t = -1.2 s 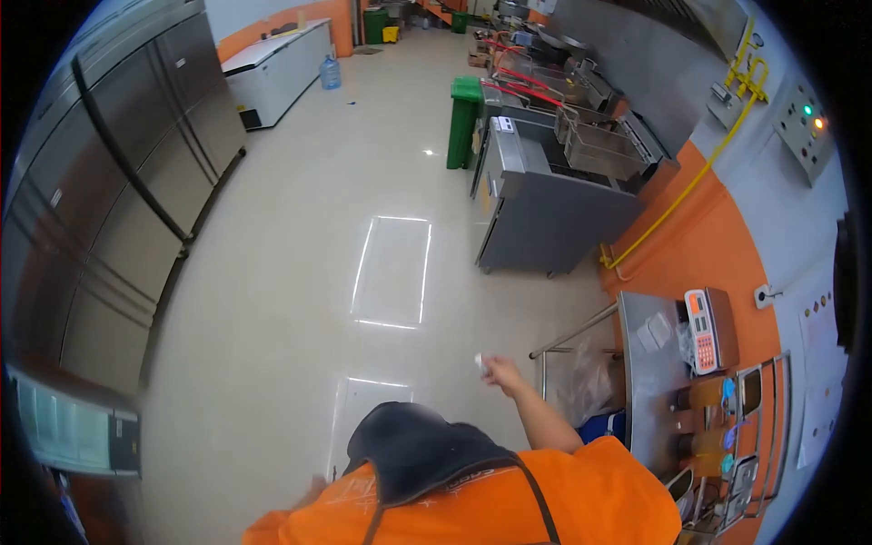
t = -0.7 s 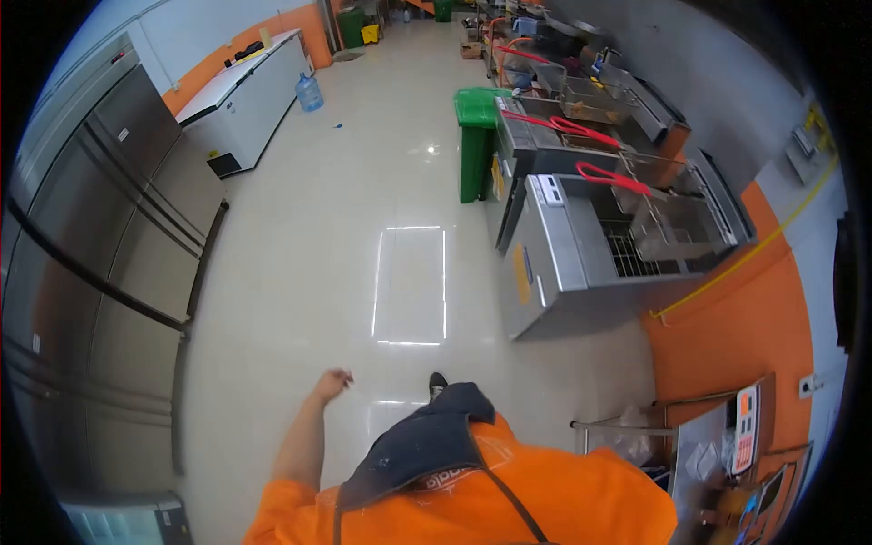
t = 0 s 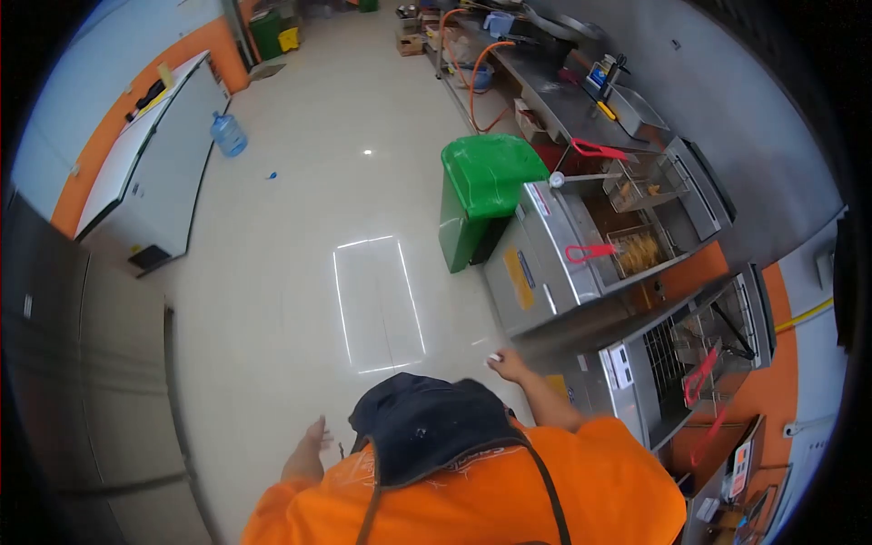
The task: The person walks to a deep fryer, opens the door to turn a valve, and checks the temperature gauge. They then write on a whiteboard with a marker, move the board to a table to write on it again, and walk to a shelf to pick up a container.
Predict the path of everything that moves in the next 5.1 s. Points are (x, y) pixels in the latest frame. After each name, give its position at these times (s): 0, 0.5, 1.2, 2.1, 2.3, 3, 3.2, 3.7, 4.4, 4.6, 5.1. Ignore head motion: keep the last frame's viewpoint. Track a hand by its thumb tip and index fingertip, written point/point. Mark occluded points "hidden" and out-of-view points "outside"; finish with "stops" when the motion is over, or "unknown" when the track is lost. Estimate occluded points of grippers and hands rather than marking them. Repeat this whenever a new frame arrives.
small white crumpled scrap: (493, 358) (487, 282) hidden hidden hidden hidden hidden hidden hidden hidden hidden
left hand: (324, 415)/(325, 422) (420, 154)/(416, 165) (464, 123)/(459, 140) (433, 162)/(426, 167) (414, 258)/(415, 260) outside outside unknown
right hand: (489, 361)/(496, 357) (484, 279)/(491, 287) (413, 211)/(409, 224) (332, 288)/(331, 288) (340, 332)/(340, 346) (332, 511)/(321, 498) outside unknown

